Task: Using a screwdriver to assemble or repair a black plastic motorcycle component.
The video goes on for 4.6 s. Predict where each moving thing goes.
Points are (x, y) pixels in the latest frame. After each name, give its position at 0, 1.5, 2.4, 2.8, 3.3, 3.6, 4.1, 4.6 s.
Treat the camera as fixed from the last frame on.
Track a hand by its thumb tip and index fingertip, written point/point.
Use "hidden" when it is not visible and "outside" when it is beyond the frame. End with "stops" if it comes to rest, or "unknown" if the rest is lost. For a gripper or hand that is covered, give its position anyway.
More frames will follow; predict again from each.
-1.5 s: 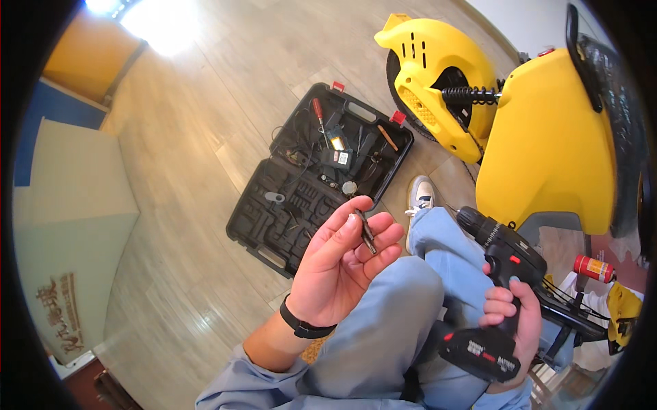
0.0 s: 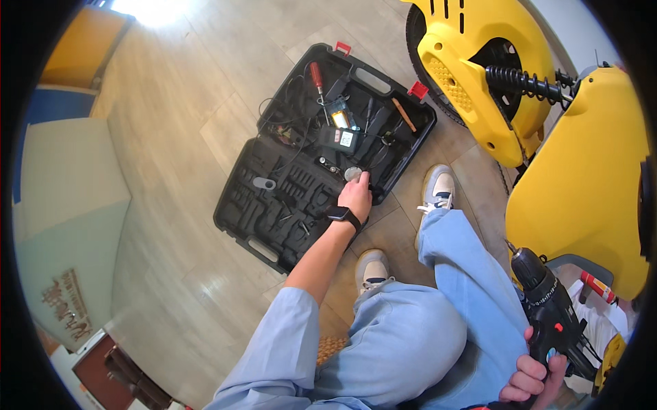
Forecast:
black-handled screwdriver: hidden hidden (346, 178) (345, 210) (335, 225) (337, 230) hidden hidden
left hand: (369, 192)/(367, 178) (370, 124)/(365, 122) (335, 172)/(349, 170) (332, 210)/(348, 204) (321, 227)/(337, 209) (334, 240)/(341, 223) (314, 257)/(307, 268) (320, 234)/(308, 232)

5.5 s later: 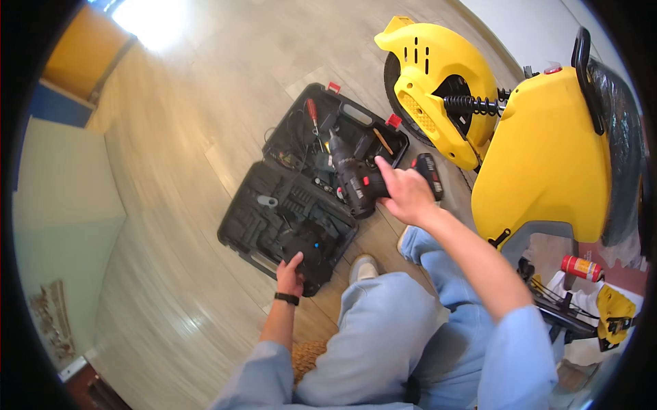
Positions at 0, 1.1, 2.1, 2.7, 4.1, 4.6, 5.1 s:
black cordless drill: (364, 184) (351, 181) stops
black-handled screwdriver: hidden hidden (588, 319) (592, 351) (589, 340) stops
black plastic motorcycle component with blue connector: (308, 251) (525, 363) (589, 318) (596, 329) (593, 322) stops
left hand: (299, 255)/(299, 251) (550, 353)/(545, 266) (588, 310)/(582, 291) (596, 327)/(588, 296) (596, 319)/(588, 284) (597, 320)/(589, 283) (596, 321)/(585, 289)
right hand: (384, 201)/(385, 160) (531, 254)/(511, 245) (592, 321)/(599, 319) (584, 362)/(598, 365) (592, 360)/(592, 341) (592, 356)/(596, 337) (592, 354)/(603, 333)

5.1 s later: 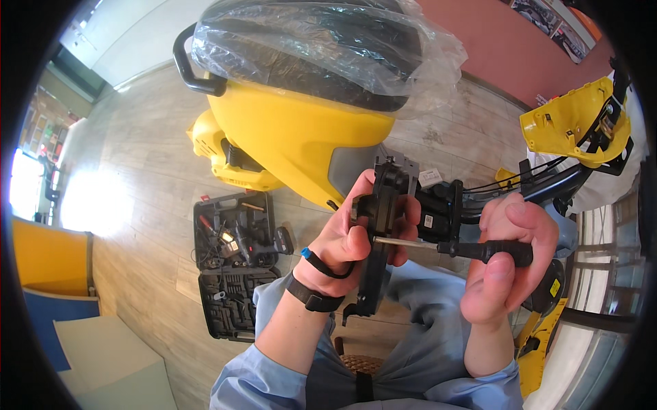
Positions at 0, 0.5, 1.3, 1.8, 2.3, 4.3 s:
black-handled screwdriver: (454, 248) (452, 238) (447, 233) (456, 230) stops
left hand: (352, 241)/(394, 186) (359, 209)/(391, 179) (360, 210)/(372, 174) (369, 216)/(382, 180) (370, 216)/(390, 180) (368, 227)/(385, 170)
right hand: (496, 270)/(511, 205) (505, 248)/(500, 213) (500, 236)/(484, 196) (496, 231)/(492, 178) (510, 238)/(512, 175) (499, 230)/(492, 175)

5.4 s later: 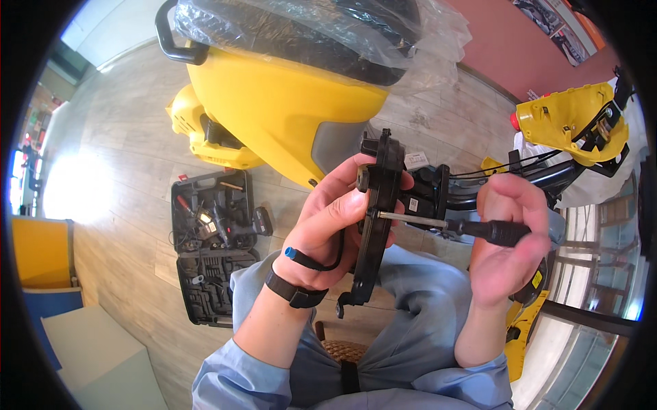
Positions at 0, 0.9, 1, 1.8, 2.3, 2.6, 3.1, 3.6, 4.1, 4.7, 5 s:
black-handled screwdriver: (457, 227) (452, 216) (450, 213) (454, 205) (461, 209) (463, 211) (461, 229) (464, 242) (464, 237) (457, 225) (452, 223)
black plastic motorcycle component with blue connector: (376, 217) (373, 215) (371, 215) (376, 212) (382, 207) (384, 207) (386, 214) (386, 219) (387, 219) (380, 217) (379, 219)
left hand: (360, 195)/(383, 157) (360, 188)/(381, 160) (358, 186)/(380, 158) (362, 193)/(372, 147) (397, 238)/(377, 154) (391, 242)/(380, 155) (385, 236)/(376, 164) (379, 243)/(385, 171) (386, 243)/(386, 170) (388, 235)/(374, 167) (381, 239)/(375, 171)
right hand: (523, 248)/(505, 174) (503, 219)/(501, 173) (496, 215)/(499, 170) (504, 197)/(497, 172) (500, 188)/(490, 161) (497, 200)/(491, 159) (506, 228)/(527, 183) (504, 255)/(532, 190) (516, 248)/(525, 182) (518, 227)/(505, 181) (517, 233)/(504, 182)

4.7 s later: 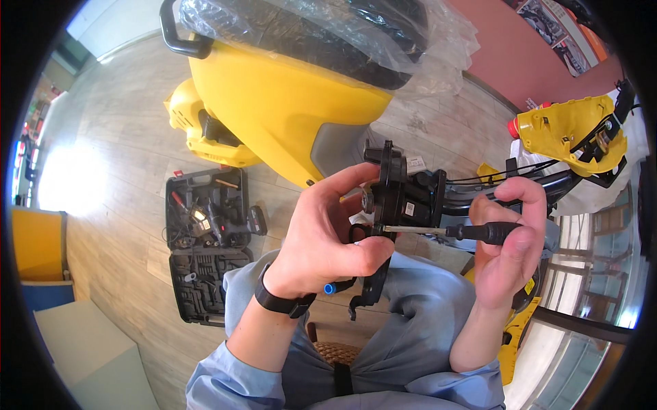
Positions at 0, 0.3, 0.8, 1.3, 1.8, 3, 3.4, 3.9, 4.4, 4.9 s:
black-handled screwdriver: (458, 232) (454, 230) (452, 224) (450, 219) (451, 223) (460, 222) (454, 220) (452, 224) (446, 217) (439, 219)
black plastic motorcycle component with blue connector: (382, 221) (380, 224) (379, 221) (377, 218) (378, 219) (381, 218) (373, 216) (375, 217) (369, 215) (366, 216)
left hand: (390, 240)/(376, 171) (383, 244)/(376, 175) (383, 238)/(377, 174) (382, 232)/(375, 175) (387, 230)/(372, 175) (389, 244)/(374, 155) (381, 236)/(370, 156) (380, 231)/(379, 166) (374, 226)/(375, 163) (372, 226)/(377, 164)
right hand: (519, 235)/(506, 190) (518, 242)/(505, 191) (491, 217)/(490, 185) (491, 218)/(486, 183) (508, 227)/(504, 182) (513, 222)/(499, 185) (499, 220)/(494, 185) (503, 218)/(490, 178) (504, 227)/(496, 176) (478, 218)/(484, 187)

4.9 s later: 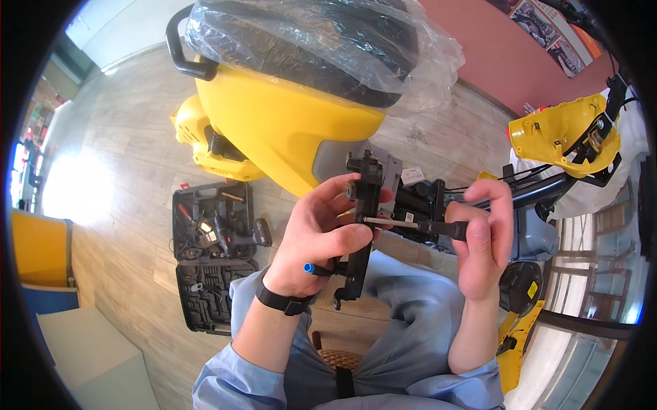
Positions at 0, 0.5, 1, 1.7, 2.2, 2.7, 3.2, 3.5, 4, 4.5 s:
black-handled screwdriver: (429, 227) (436, 218) (422, 219) (421, 213) (409, 207) (422, 215) (418, 214) (422, 201) (410, 202) (445, 153)
black plastic motorcycle component with blue connector: (361, 225) (368, 227) (358, 225) (353, 227) (351, 225) (372, 232) (377, 228) (379, 230) (372, 227) (360, 236)
left hand: (366, 234)/(372, 177) (363, 209)/(376, 181) (351, 203)/(372, 179) (343, 197)/(369, 184) (330, 183)/(371, 179) (363, 197)/(383, 199) (378, 195)/(379, 191) (382, 195)/(379, 190) (371, 189)/(372, 186) (331, 199)/(373, 199)
right hand: (465, 224)/(472, 195) (477, 204)/(478, 187) (463, 220)/(469, 190) (457, 212)/(464, 183) (431, 215)/(427, 204) (396, 218)/(404, 197) (397, 211)/(403, 201) (399, 208)/(406, 202) (395, 202)/(401, 197) (422, 160)/(414, 156)

